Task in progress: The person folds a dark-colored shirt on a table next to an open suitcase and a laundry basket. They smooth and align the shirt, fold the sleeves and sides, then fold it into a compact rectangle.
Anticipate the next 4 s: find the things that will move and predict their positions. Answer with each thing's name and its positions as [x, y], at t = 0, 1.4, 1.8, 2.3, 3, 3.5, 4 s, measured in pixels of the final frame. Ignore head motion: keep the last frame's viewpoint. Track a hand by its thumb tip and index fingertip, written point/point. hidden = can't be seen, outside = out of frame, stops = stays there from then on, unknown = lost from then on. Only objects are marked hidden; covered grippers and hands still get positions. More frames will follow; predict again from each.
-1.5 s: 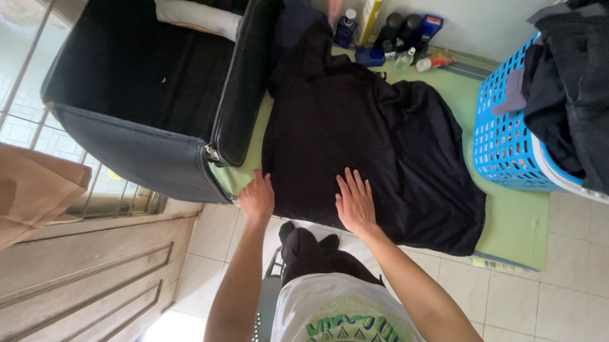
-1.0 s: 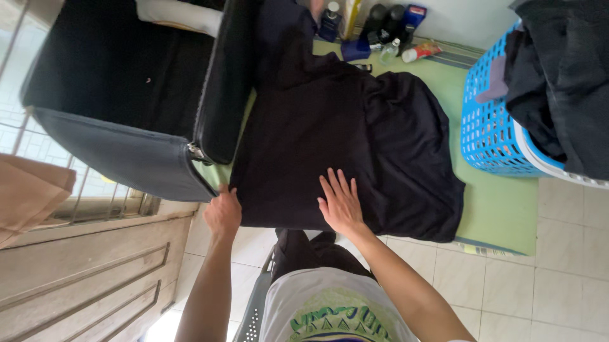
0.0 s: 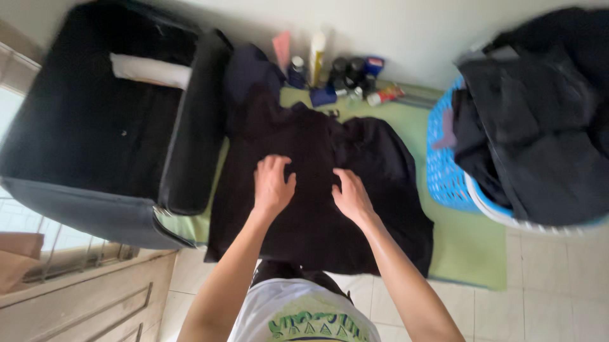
black T-shirt: [319, 190] [319, 190] [333, 183] [326, 202] [324, 198] [330, 190] [336, 181]
crumpled navy garment: [251, 76] [249, 49] [261, 60] [263, 64] stops
left hand: [292, 176]/[287, 161] [233, 62]/[223, 36] [260, 97]/[255, 71] [303, 105]/[298, 78] [361, 145]/[357, 134] [391, 96]/[391, 88] [399, 108]/[407, 91]
right hand: [334, 186]/[337, 169] [264, 95]/[268, 58] [284, 111]/[277, 93] [374, 127]/[382, 110] [366, 163]/[382, 145] [393, 144]/[399, 150] [424, 142]/[430, 131]

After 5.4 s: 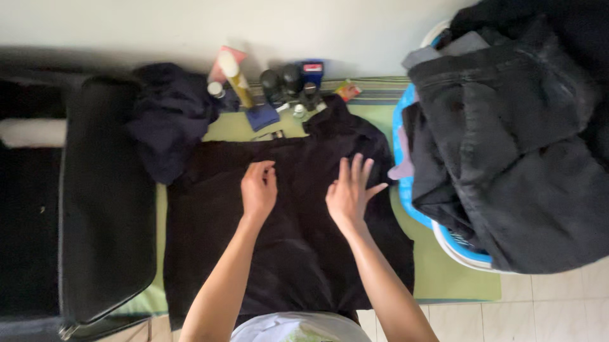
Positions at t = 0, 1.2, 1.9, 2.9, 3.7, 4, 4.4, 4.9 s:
black T-shirt: [290, 228] [257, 221] [256, 227] [254, 226] [239, 222] [249, 228] stops
left hand: [271, 169]/[272, 163] [175, 167]/[168, 153] [176, 188]/[156, 178] [168, 175]/[164, 159] [136, 133]/[134, 129] [194, 177]/[193, 164] [187, 168]/[185, 151] [174, 149]/[172, 142]
right hand: [336, 184]/[346, 160] [219, 189]/[217, 167] [219, 189]/[220, 166] [217, 190]/[221, 165] [218, 187]/[222, 160] [245, 159]/[249, 146] [251, 139]/[253, 139] [249, 156]/[248, 148]

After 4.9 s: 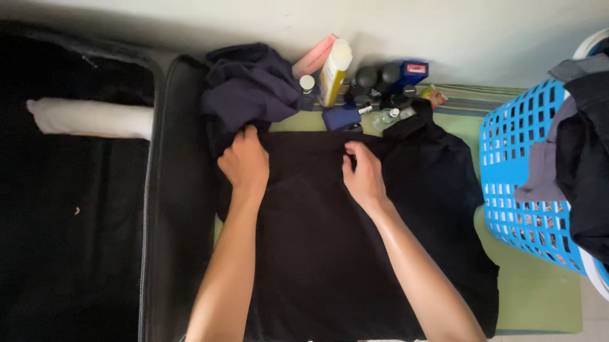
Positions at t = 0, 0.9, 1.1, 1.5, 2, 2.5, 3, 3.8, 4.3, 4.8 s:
black T-shirt: [352, 233] [369, 217] [386, 210] [386, 202] [378, 193] [379, 203] [376, 223] [367, 227] [371, 227] [380, 236]
left hand: [255, 140]/[252, 133] [413, 117]/[409, 116] [430, 79]/[426, 80] [431, 90]/[428, 89] [429, 95]/[425, 92] [410, 140]/[415, 134] [411, 188]/[413, 176] [405, 237]/[402, 217] [402, 239]/[400, 216] [409, 242]/[402, 219]
right hand: [346, 155]/[349, 145] [429, 162]/[441, 148] [431, 157]/[445, 138] [446, 133]/[465, 112] [468, 84]/[468, 85] [451, 155]/[452, 145] [453, 180]/[456, 169] [494, 231]/[500, 232] [501, 240]/[504, 248] [519, 255]/[536, 258]

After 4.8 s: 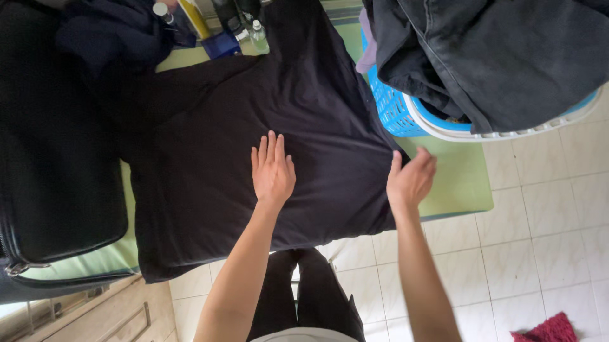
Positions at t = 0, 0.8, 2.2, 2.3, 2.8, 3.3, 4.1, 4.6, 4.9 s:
black T-shirt: [257, 154] [272, 149] [211, 176] [212, 179] [213, 187] [217, 179] [222, 159] [228, 136] [221, 126]
left hand: [288, 157]/[278, 136] [337, 191]/[336, 168] [126, 274]/[115, 275] [123, 274]/[118, 275] [113, 288]/[110, 288] [117, 277]/[110, 275] [201, 189]/[196, 181] [103, 91]/[91, 88] [71, 66]/[69, 73]
right hand: [397, 152]/[414, 152] [416, 188]/[419, 196] [216, 226]/[215, 199] [215, 228]/[214, 200] [215, 228]/[214, 200] [198, 238]/[190, 214] [230, 166]/[225, 148] [186, 95]/[180, 74] [185, 103]/[178, 70]

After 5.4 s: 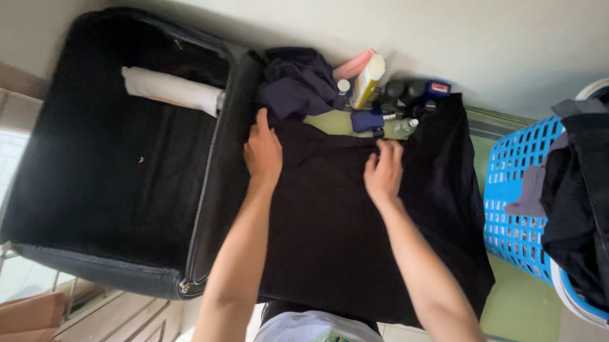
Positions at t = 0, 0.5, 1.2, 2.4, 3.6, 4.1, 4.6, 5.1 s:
black T-shirt: [362, 220] [361, 227] [363, 250] [359, 256] [357, 251] [355, 255] [353, 252] [355, 250]
left hand: [272, 131]/[262, 115] [266, 133]/[265, 130] [258, 182]/[260, 179] [264, 197]/[251, 188] [252, 213]/[245, 205] [244, 211]/[243, 212] [252, 217]/[249, 212] [249, 173]/[248, 169]
right hand: [373, 155]/[380, 140] [387, 157]/[393, 150] [422, 191]/[428, 182] [357, 209]/[354, 205] [323, 226]/[325, 224] [322, 229]/[320, 229] [315, 227]/[315, 226] [309, 208]/[312, 190]

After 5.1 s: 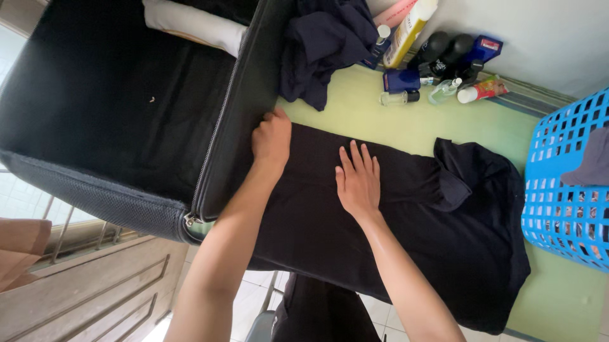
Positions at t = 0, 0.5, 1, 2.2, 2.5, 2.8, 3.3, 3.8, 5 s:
black T-shirt: [385, 219] [387, 219] [399, 225] [412, 230] [431, 235] [426, 234] [419, 233] [410, 228] [401, 227]
left hand: [276, 123]/[275, 119] [308, 146]/[309, 135] [409, 194]/[414, 185] [494, 249]/[508, 243] [487, 262]/[506, 241] [455, 238]/[465, 215] [433, 210]/[432, 210] [458, 165]/[459, 157] [414, 164]/[415, 155]
right hand: [339, 167]/[343, 149] [341, 174]/[355, 147] [466, 184]/[477, 179] [515, 232]/[516, 229] [529, 244]/[549, 242] [462, 229]/[477, 229] [460, 233]/[467, 236] [521, 198]/[531, 183] [459, 184]/[490, 167]

